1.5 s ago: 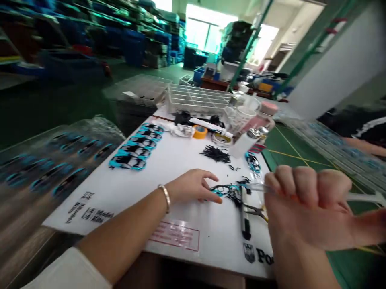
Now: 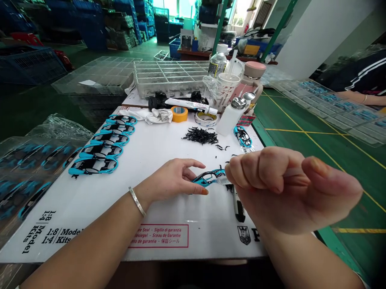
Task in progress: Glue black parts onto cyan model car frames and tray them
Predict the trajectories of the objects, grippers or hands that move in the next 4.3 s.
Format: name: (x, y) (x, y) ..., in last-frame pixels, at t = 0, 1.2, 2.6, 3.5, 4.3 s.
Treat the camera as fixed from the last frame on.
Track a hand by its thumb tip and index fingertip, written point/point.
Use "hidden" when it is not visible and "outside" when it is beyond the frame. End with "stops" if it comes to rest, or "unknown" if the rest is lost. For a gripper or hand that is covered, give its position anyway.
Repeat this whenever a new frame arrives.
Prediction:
cyan model car frame: (208, 178) (209, 178) (221, 178) (223, 181) (224, 180)
clear glue syringe: (277, 174) (281, 172) (347, 155) (347, 166) (351, 167)
left hand: (210, 194)/(207, 169) (209, 192)/(206, 168) (202, 178)/(212, 175) (206, 179)/(215, 180) (204, 179)/(213, 179)

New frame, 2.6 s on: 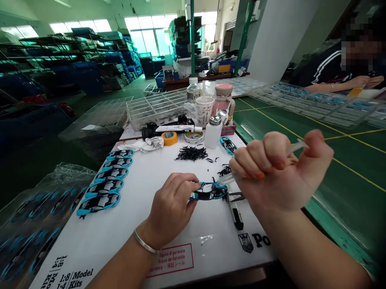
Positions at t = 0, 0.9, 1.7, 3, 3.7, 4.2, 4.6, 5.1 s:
cyan model car frame: (208, 191) (211, 193) (211, 192) (172, 163) (179, 161) (181, 172) (196, 188) (209, 214)
clear glue syringe: (271, 159) (271, 167) (275, 167) (324, 137) (280, 142) stops
small black plastic strip: hidden hidden hidden hidden hidden (209, 163) (202, 165) (190, 196)
left hand: (193, 195)/(199, 190) (197, 195)/(202, 194) (195, 195)/(201, 193) (177, 175)/(165, 160) (173, 176)/(170, 163) (181, 182)/(178, 167) (192, 199)/(194, 184) (194, 227)/(203, 207)
right hand: (351, 121)/(283, 169) (312, 143)/(286, 176) (310, 141)/(291, 177) (358, 94)/(340, 129) (221, 154)/(216, 155) (218, 176)/(215, 179) (203, 165)/(203, 164) (192, 194)/(190, 194)

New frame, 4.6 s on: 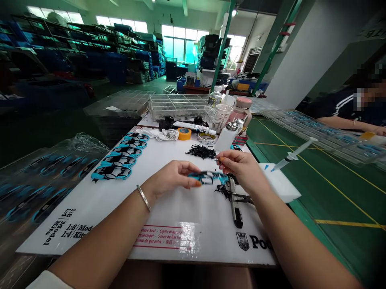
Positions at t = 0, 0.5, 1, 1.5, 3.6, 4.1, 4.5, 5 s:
cyan model car frame: (207, 177) (216, 201) (204, 175) (198, 170) hidden (192, 172) (196, 181) (194, 190)
small black plastic strip: (216, 158) (200, 182) (215, 160) hidden hidden hidden hidden hidden
left hand: (202, 185)/(204, 174) (201, 208)/(210, 196) (199, 181)/(200, 172) (199, 171)/(195, 174) unknown
right hand: (218, 158)/(216, 159) (202, 181)/(200, 181) (220, 159)/(216, 160) (205, 168)/(203, 170) unknown

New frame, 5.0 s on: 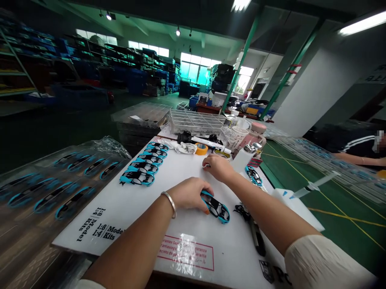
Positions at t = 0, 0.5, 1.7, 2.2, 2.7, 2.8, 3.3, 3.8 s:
cyan model car frame: (215, 206) (214, 205) (225, 189) (228, 192) (235, 197) stops
small black plastic strip: hidden (205, 169) (227, 183) (228, 186) hidden hidden hidden hidden
left hand: (207, 214)/(213, 199) (208, 213)/(213, 197) (214, 188)/(227, 183) (219, 189)/(230, 189) (224, 196)/(237, 197) (223, 196)/(237, 196) stops
right hand: (206, 167)/(205, 167) (210, 167)/(210, 167) (229, 184)/(228, 183) (227, 190)/(231, 189) (237, 200)/(232, 191) (240, 200)/(233, 190) (241, 193)/(238, 190) (240, 190)/(240, 189)

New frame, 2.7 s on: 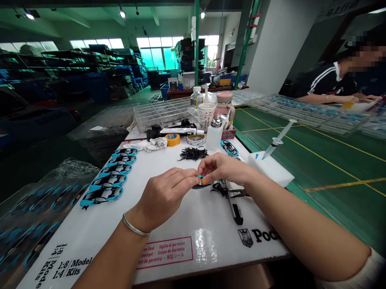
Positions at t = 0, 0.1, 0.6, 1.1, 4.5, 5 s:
left hand: (189, 185)/(200, 181) (188, 184)/(200, 180) (188, 183)/(196, 180) (187, 182)/(195, 179) (88, 212)/(95, 194) (100, 208)/(107, 192)
right hand: (203, 183)/(199, 175) (206, 183)/(200, 174) (204, 175)/(203, 173) (204, 172)/(203, 172) unknown

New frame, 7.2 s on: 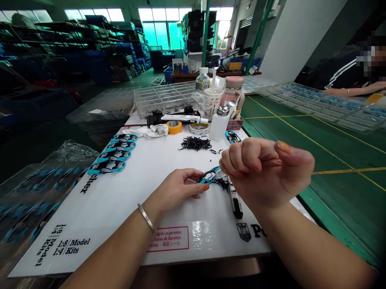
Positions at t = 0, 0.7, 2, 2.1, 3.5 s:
cyan model car frame: (210, 176) (211, 175) (210, 176) (210, 174) (225, 182)
clear glue syringe: (258, 155) (259, 154) (259, 161) (302, 138) (281, 144)
left hand: (211, 186)/(211, 178) (210, 186)/(210, 178) (209, 186)/(208, 178) (208, 187)/(206, 175) (212, 187)/(216, 186)
right hand: (281, 143)/(266, 172) (286, 140)/(268, 172) (298, 143)/(271, 175) outside/(312, 158) (314, 114)/(293, 153)

